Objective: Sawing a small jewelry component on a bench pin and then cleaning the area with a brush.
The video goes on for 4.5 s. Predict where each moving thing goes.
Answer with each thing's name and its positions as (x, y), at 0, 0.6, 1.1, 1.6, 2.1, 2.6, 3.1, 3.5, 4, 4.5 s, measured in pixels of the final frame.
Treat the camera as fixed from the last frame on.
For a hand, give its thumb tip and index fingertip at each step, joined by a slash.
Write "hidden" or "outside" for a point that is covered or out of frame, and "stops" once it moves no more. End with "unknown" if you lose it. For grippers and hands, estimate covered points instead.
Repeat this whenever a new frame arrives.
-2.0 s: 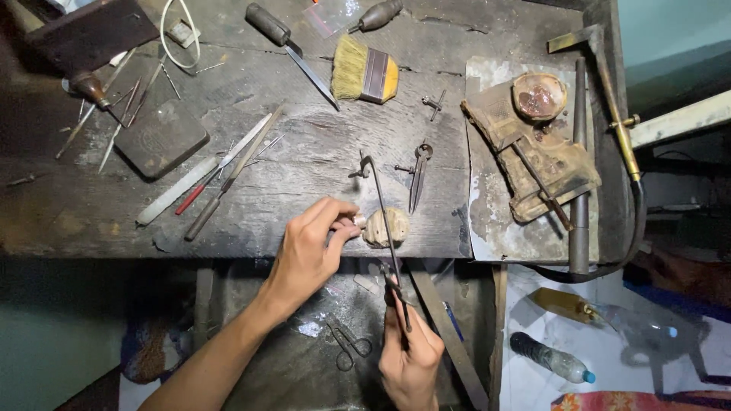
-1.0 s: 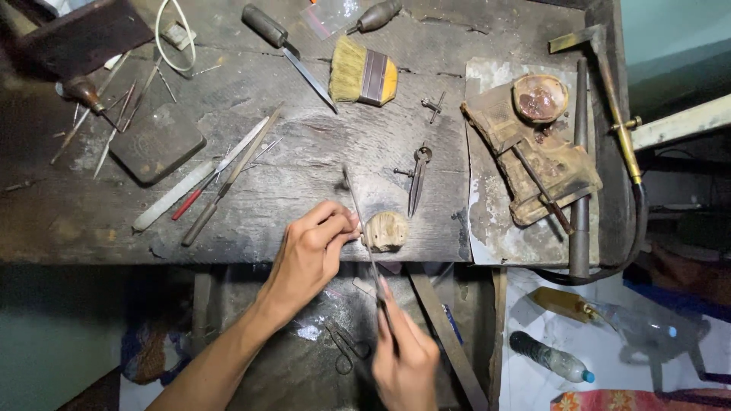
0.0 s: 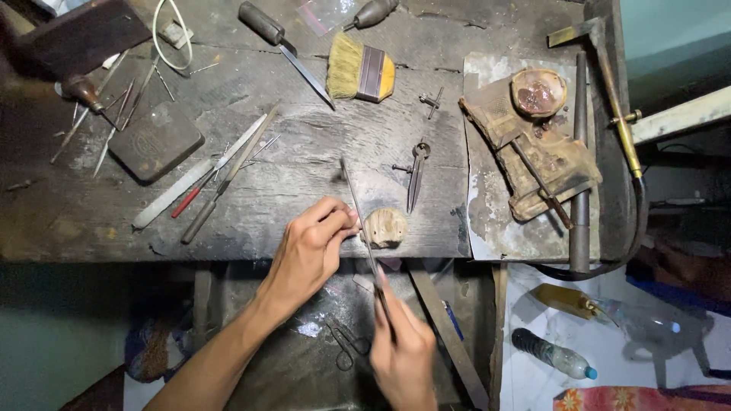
jeweler's frame saw: (365, 237) (372, 254) (362, 226) (370, 251) (364, 230) (367, 240) (365, 236) (386, 236) (368, 226) (370, 249)
right hand: (378, 309)/(379, 276) (388, 329)/(387, 297) (376, 303)/(377, 268) (384, 329)/(387, 297) (375, 306)/(376, 277) (380, 318)/(383, 286) (382, 317)/(374, 286) (391, 317)/(387, 302) (378, 303)/(378, 280) (386, 328)/(383, 303)

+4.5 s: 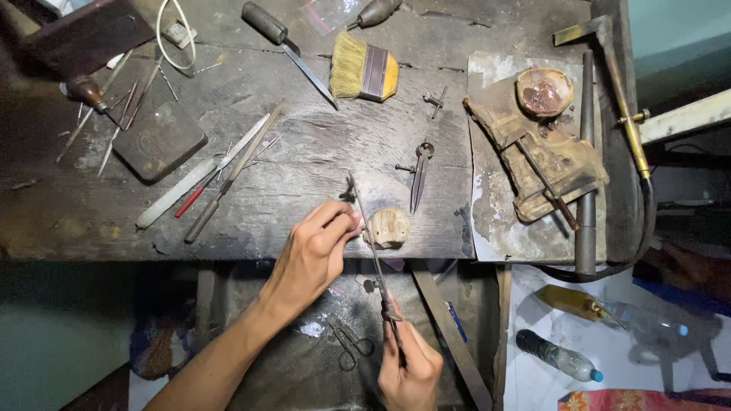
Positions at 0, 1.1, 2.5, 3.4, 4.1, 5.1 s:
jeweler's frame saw: (373, 250) (388, 247) (489, 238) (483, 232) stops
small silver ring: (361, 224) (363, 223) (332, 230) (332, 291) (336, 294) (335, 288)
wide yellow brush: (363, 69) (363, 69) (363, 69) (363, 69) (363, 69) (391, 243)
metal spring dividers: (419, 174) (419, 174) (419, 174) (420, 155) (212, 150) (212, 150)
left hand: (347, 225)/(352, 231) (352, 226)/(353, 231) (326, 344)/(337, 323) (346, 304)/(329, 295) (340, 301)/(337, 297) (338, 293)/(338, 279)
right hand: (389, 330)/(386, 305) (390, 328)/(394, 308) (515, 279)/(527, 257) (426, 139)/(429, 141) (352, 79)/(401, 28) (426, 277)/(383, 254)

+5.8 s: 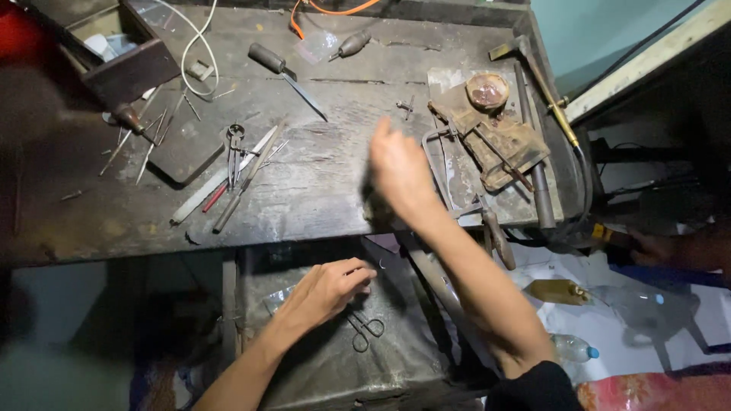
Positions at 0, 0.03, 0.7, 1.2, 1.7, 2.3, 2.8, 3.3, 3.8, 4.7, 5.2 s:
wide yellow brush: (372, 213) (371, 213) (354, 218) (431, 220) (368, 237) (335, 186) (331, 238) (308, 177) (274, 218) (402, 260) (408, 263)
left hand: (365, 283)/(364, 282) (363, 284)/(361, 284) (336, 293)/(343, 292) (349, 296)/(362, 287) (339, 302)/(344, 297) (351, 286)/(350, 288) (354, 290)/(346, 291) (361, 278)/(357, 286) (369, 267)/(363, 281) (366, 320)/(381, 299) (350, 287)/(370, 277)
right hand: (391, 154)/(387, 127) (381, 160)/(376, 135) (383, 245)/(350, 210) (447, 261)/(430, 221) (377, 255)/(353, 241) (350, 212)/(347, 202) (358, 238)/(353, 248) (332, 176)/(306, 169) (295, 210)/(293, 222) (401, 272)/(411, 276) (406, 273)/(409, 266)

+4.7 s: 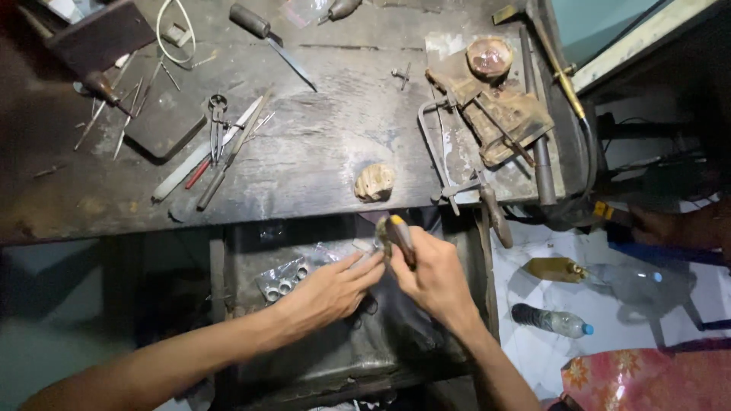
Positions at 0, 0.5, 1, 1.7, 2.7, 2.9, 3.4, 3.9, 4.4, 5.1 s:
small silver ring: hidden hidden hidden (339, 246) (332, 229) (335, 223) (360, 208) (370, 204) (371, 185) (377, 162)
wide yellow brush: (395, 236) (402, 240) (366, 259) (404, 243) (369, 186) (315, 165) (277, 111) (277, 111) (263, 92) (266, 92)
long dark-handled metal file: (234, 151) (234, 151) (234, 151) (234, 151) (234, 151) (234, 151) (234, 151) (234, 151) (218, 151) (228, 128)
left hand: (361, 298)/(376, 276) (343, 265)/(364, 254) (341, 248)/(361, 243) (348, 256)/(338, 220) (337, 233)/(343, 231) (339, 232)/(339, 225) (355, 221)/(355, 218) (317, 169)/(322, 149) (295, 126)/(294, 108) outside
right hand: (395, 249)/(405, 253) (400, 250)/(403, 243) (366, 270)/(372, 256) (403, 266)/(414, 252) (365, 192)/(388, 211) (313, 166)/(320, 139) (362, 214)/(360, 198) (373, 214)/(373, 211) (367, 187)/(371, 190) (379, 167)/(380, 170)

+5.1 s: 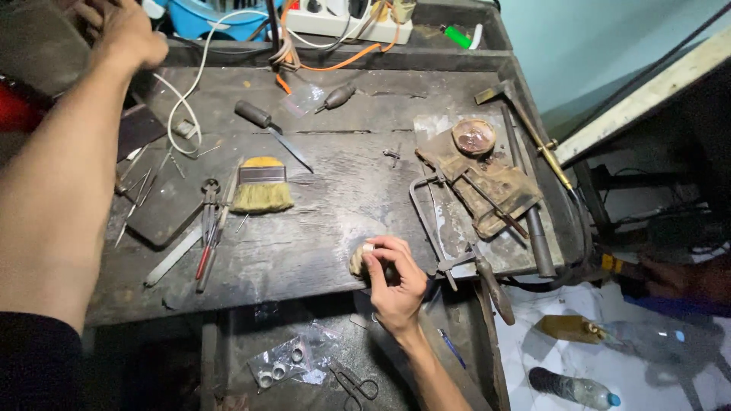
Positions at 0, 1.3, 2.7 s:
jeweler's frame saw: (451, 237) (451, 237) (470, 279)
small silver ring: (368, 248) (343, 276) (319, 254)
left hand: (162, 41)/(119, 1) (338, 285)/(342, 270) (213, 245)/(209, 239)
right hand: (368, 255)/(370, 257) (372, 285)/(372, 298) (437, 334)/(449, 300)

